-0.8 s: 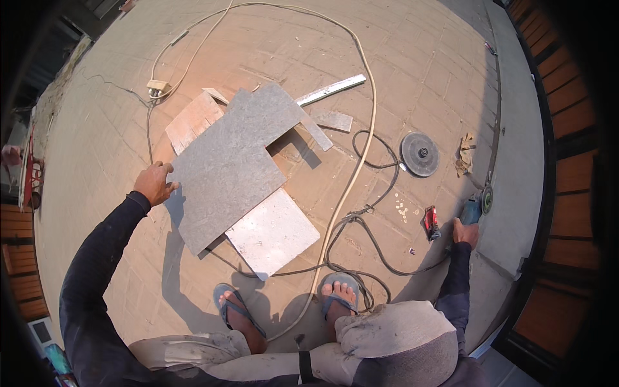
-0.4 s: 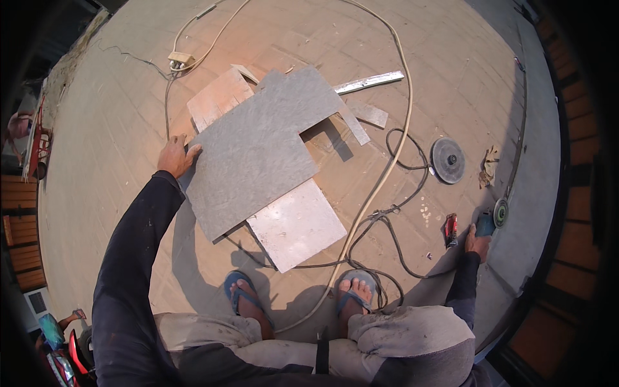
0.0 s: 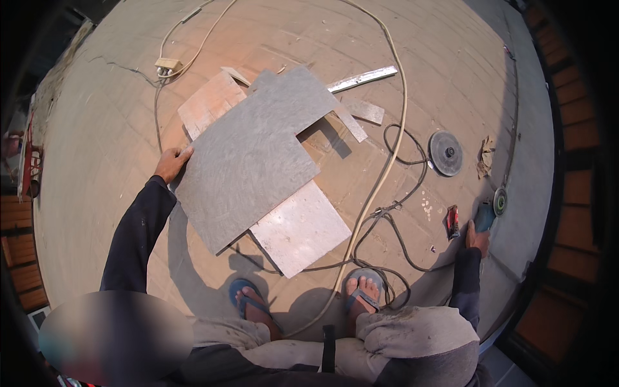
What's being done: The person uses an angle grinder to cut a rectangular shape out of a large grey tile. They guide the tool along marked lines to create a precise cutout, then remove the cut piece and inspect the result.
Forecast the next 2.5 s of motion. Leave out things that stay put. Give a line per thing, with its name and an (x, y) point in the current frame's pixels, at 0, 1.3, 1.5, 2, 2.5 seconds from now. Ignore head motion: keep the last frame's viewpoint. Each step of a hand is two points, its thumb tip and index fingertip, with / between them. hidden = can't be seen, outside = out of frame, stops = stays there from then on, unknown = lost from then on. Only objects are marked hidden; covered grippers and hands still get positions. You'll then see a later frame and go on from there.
large grey notched tile: (247, 158) (276, 196) (271, 194) (277, 193) (276, 190)
left hand: (190, 149)/(182, 163) (220, 220)/(235, 222) (209, 196)/(219, 207) (222, 184)/(238, 189) (224, 195)/(231, 211)
right hand: (470, 221)/(486, 233) (477, 221)/(488, 233) (470, 219)/(481, 232) (437, 209)/(440, 208) (339, 207)/(340, 207)

